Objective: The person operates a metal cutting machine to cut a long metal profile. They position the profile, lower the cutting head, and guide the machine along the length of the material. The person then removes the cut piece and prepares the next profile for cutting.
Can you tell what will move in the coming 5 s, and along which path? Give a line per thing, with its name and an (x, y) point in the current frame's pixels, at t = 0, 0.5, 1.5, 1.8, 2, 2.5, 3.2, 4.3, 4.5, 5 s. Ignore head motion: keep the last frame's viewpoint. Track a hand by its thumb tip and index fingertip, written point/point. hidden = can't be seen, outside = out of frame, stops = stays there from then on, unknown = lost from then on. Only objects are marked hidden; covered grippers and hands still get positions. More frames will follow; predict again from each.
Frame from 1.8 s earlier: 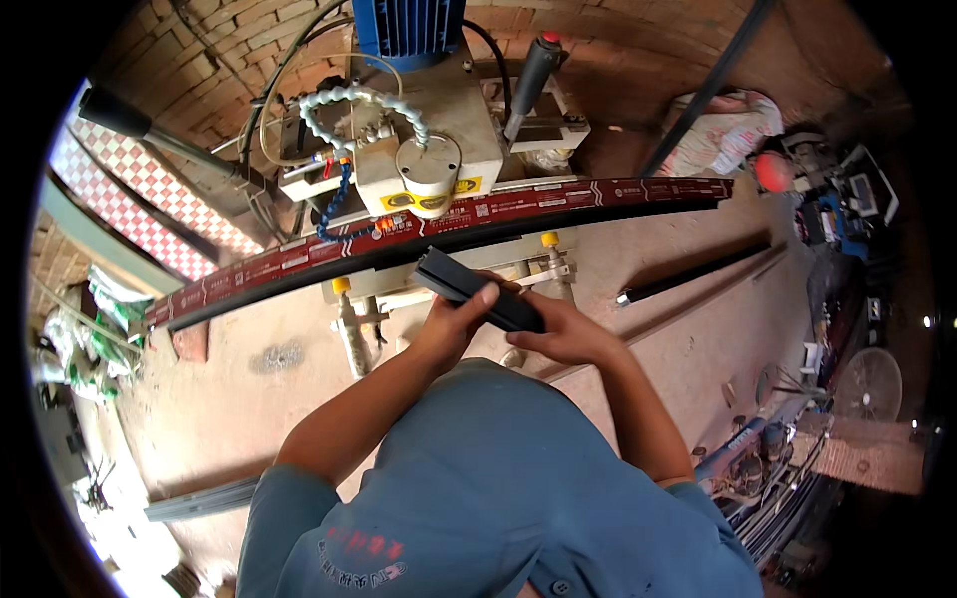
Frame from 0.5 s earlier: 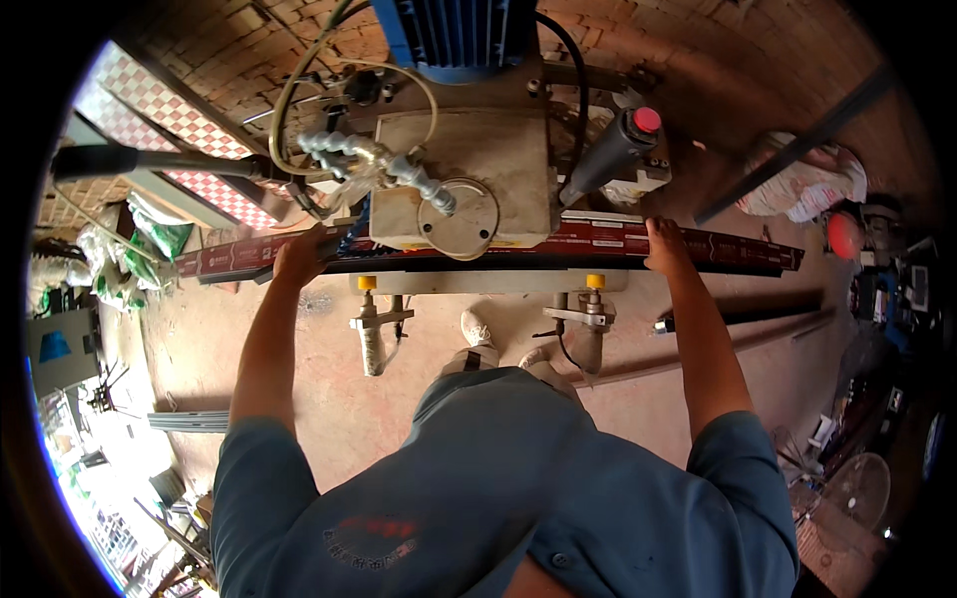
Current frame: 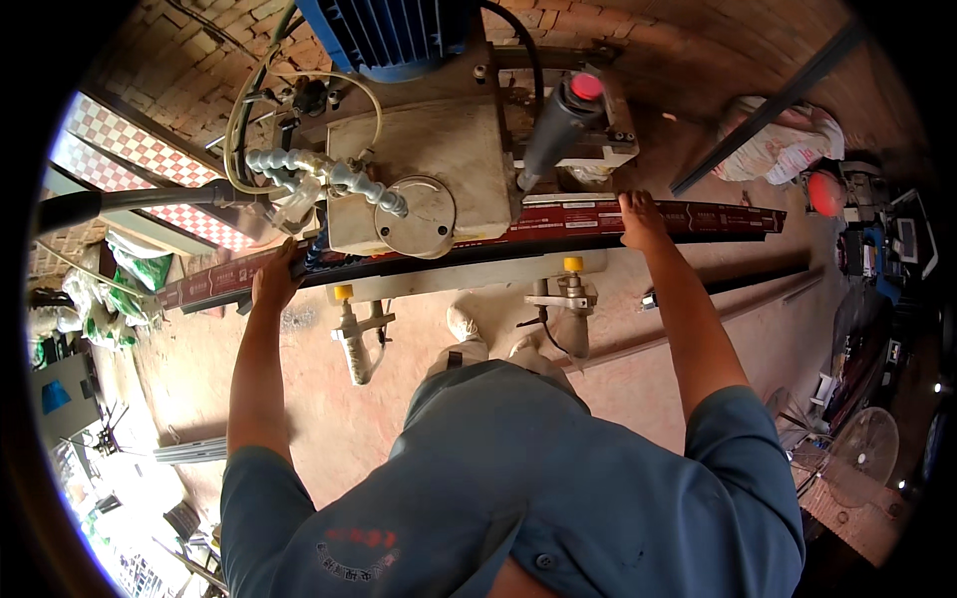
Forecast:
short black profile piece: hidden (335, 368) (713, 257) (708, 172) (664, 177) (637, 207) (639, 203) (635, 218) (640, 196) (651, 196)
short black profile piece: (269, 287) (306, 341) (564, 233) (554, 220) (541, 225) (540, 232) (536, 240) (540, 229) (541, 234) (530, 246)
long red-wrapped metal profile: (471, 242) (477, 243) (512, 229) (529, 229) (540, 248) (576, 260) (590, 268) (597, 265) (599, 265) (592, 275)
left hand: (302, 275)/(297, 238) (330, 332)/(326, 322) (584, 244)/(557, 214) (577, 238)/(536, 191) (566, 235)/(527, 202) (555, 234)/(543, 236) (549, 245)/(522, 231) (551, 239)/(535, 229) (553, 239)/(540, 243) (544, 250)/(518, 246)
right hand: (631, 228)/(624, 200) (582, 286)/(598, 255) (724, 264)/(709, 277) (720, 192)/(713, 194) (680, 188)/(676, 191) (651, 214)/(643, 216) (652, 212)/(635, 211) (651, 220)/(642, 229) (662, 204)/(649, 208) (652, 216)/(638, 214)

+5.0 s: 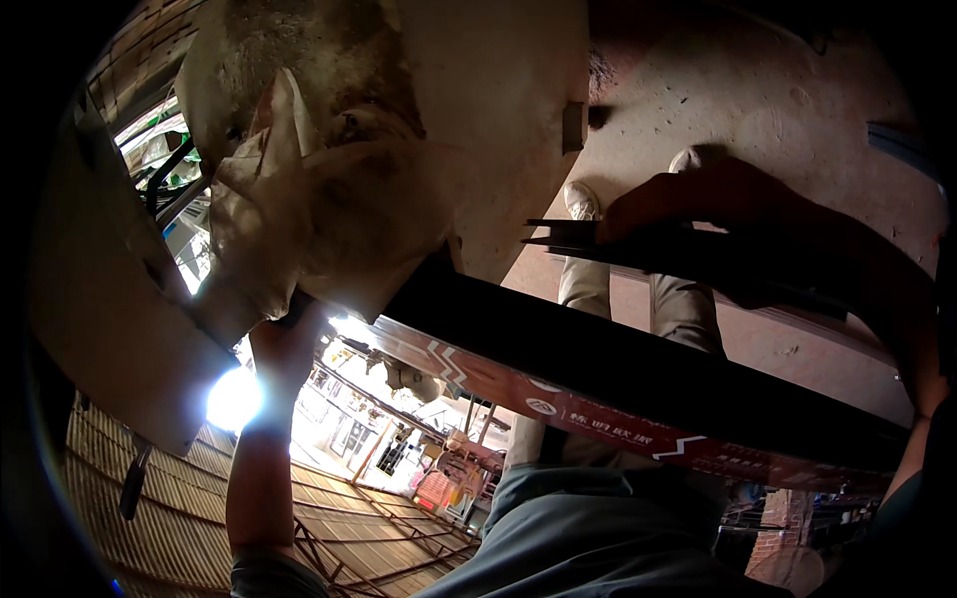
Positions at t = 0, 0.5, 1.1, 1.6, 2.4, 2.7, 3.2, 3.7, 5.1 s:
short black profile piece: (680, 257) (604, 307) (497, 286) (476, 272) (496, 269) (513, 274) (483, 270) (490, 263) hidden
short black profile piece: (295, 309) (295, 308) (300, 307) (300, 307) (282, 300) (261, 305) (257, 304) (258, 280) (362, 417)
long red-wrapped metal profile: (426, 348) (431, 356) (438, 359) (446, 360) (435, 359) (428, 371) (408, 368) (405, 335) (314, 147)
left hand: (332, 302)/(312, 276) (317, 305)/(298, 272) (319, 305)/(302, 278) (329, 300)/(304, 263) (306, 290)/(289, 276) (299, 290)/(277, 279) (290, 291)/(268, 279) (304, 271)/(280, 240) (377, 421)/(364, 407)
right hand: (643, 312)/(571, 302) (623, 318)/(538, 291) (532, 317)/(492, 263) (519, 290)/(511, 259) (542, 227)/(556, 249) (552, 304)/(586, 303) (485, 259)/(523, 257) (592, 235)/(636, 233) (385, 175)/(494, 54)

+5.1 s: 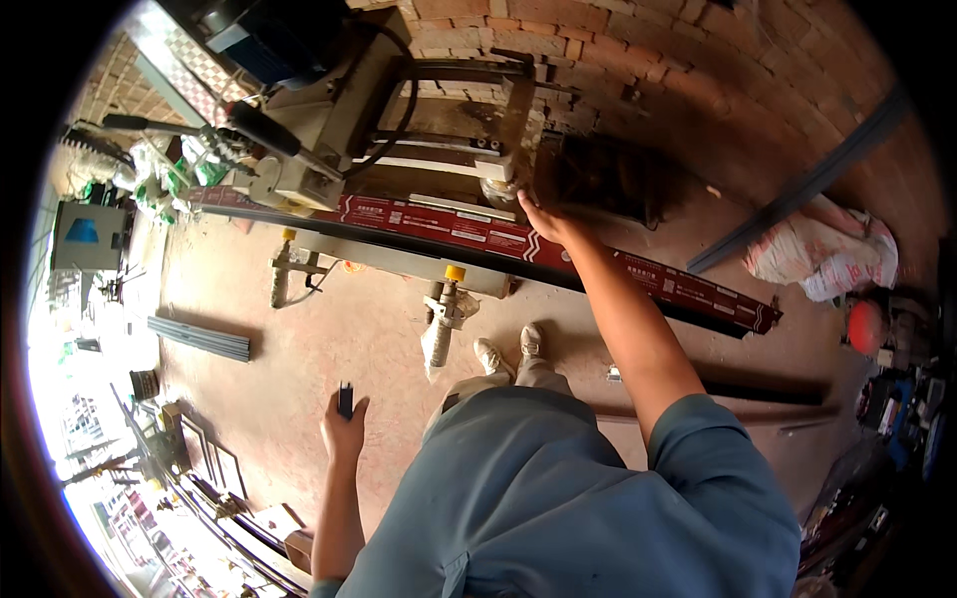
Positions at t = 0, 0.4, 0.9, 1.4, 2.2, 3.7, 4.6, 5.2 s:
short black profile piece: (345, 402) (340, 425) (261, 405) (228, 348) (218, 212) (273, 198) stops
long red-wrapped metal profile: (419, 227) (419, 227) (419, 227) (419, 227) (387, 210) (329, 291) (321, 291) (322, 287)
left hand: (367, 401)/(348, 395) (332, 411)/(323, 399) (252, 398)/(248, 391) (231, 357)/(232, 351) (208, 226)/(214, 220) (266, 199)/(277, 200) stops
right hand: (521, 193)/(541, 186) (471, 260)/(474, 254) (287, 423)/(290, 404) (246, 366)/(251, 352) (308, 219)/(307, 174) (299, 233)/(307, 182) (303, 237)/(315, 186) (304, 244)/(317, 191)

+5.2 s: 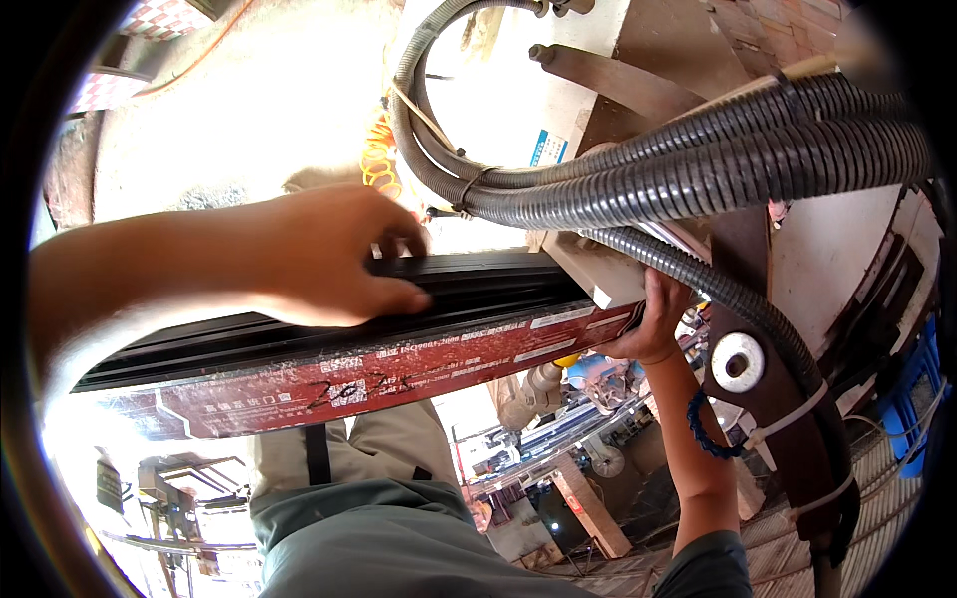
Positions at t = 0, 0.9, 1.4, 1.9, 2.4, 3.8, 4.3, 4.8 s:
short black profile piece: (456, 269) (499, 268) (535, 264) hidden hidden hidden hidden hidden
long red-wrapped metal profile: (523, 336) (527, 332) (532, 318) (583, 272) (592, 231) (618, 230) stops
left hand: (420, 305)/(399, 261) (493, 294)/(449, 262) (529, 280)/(458, 258) (538, 246)/(436, 261) (337, 526)/(313, 490) (145, 455)/(151, 453) (107, 490)/(101, 471) unknown
right hand: (581, 342)/(644, 267) (579, 331)/(650, 267) (581, 332)/(652, 264) (579, 318)/(642, 246) (579, 292)/(648, 244) (384, 391)/(384, 362) (342, 369)/(357, 329) (397, 408)/(407, 391)

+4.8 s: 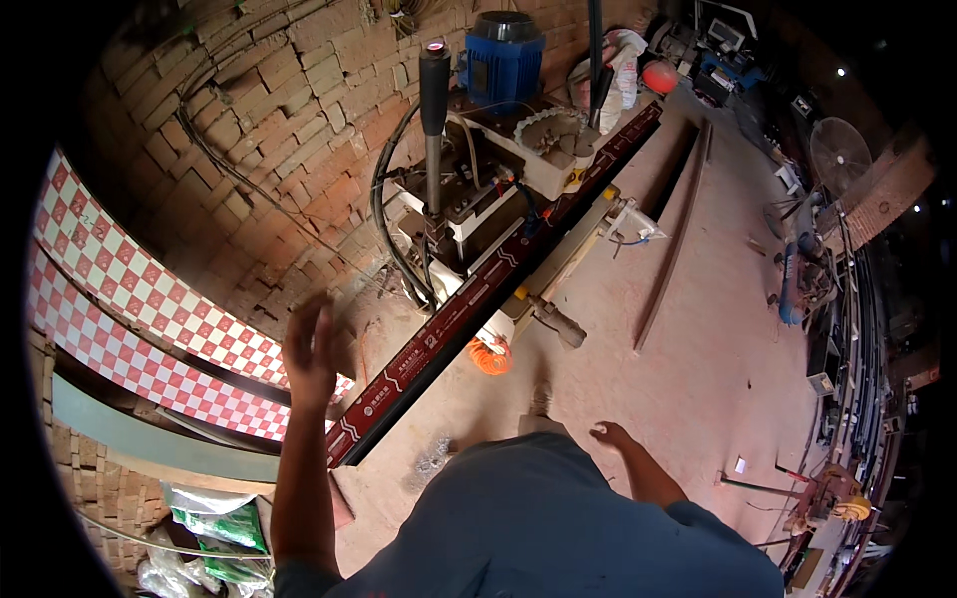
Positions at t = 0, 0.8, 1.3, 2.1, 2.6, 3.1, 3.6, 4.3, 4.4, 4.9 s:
machine cutting head with blue motor: (538, 138) (538, 138) (561, 147) (533, 162) (536, 163) (532, 161) (517, 176) stops
long machine lever with black grip: (434, 142) (400, 166) (452, 184) (481, 182) (479, 179) (472, 178) (466, 187) stops
left hand: (326, 315)/(325, 299) (388, 41)/(406, 72) (430, 109)/(459, 118) (447, 142)/(468, 145) (427, 141)/(452, 149) (458, 178)/(417, 160) (497, 294)/(452, 281) (497, 297)/(453, 287) (501, 292)/(456, 283) (500, 292)/(460, 285)
right hand: (587, 432)/(595, 424) (660, 327)/(659, 321) (631, 114)/(624, 111) (595, 54)/(573, 73) (599, 55)/(577, 76) (592, 60)/(575, 75) (590, 58)/(574, 74) (586, 59)/(576, 75) stops

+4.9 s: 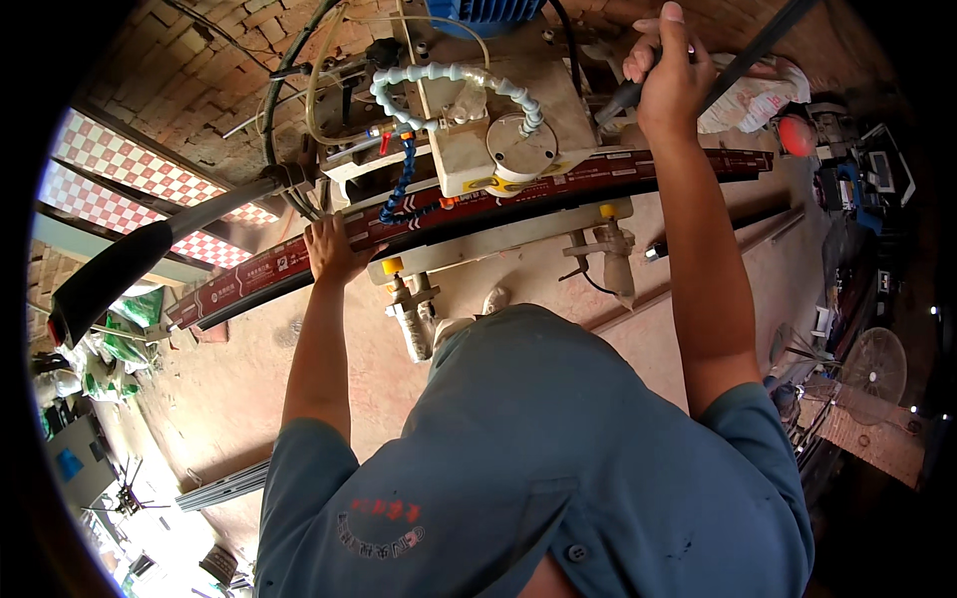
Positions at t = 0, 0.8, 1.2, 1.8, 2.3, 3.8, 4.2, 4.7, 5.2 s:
machine cutting head with blue motor: (511, 123) (515, 128) (516, 136) (512, 138) (501, 134) (509, 133) (520, 127) (529, 132) (527, 134)
right hand: (678, 6)/(646, 32) (674, 9)/(647, 34) (675, 8)/(649, 35) (676, 6)/(649, 36) (663, 1)/(639, 31) outside/(632, 29) (661, 0)/(646, 30) (667, 7)/(653, 36) (669, 8)/(653, 38)

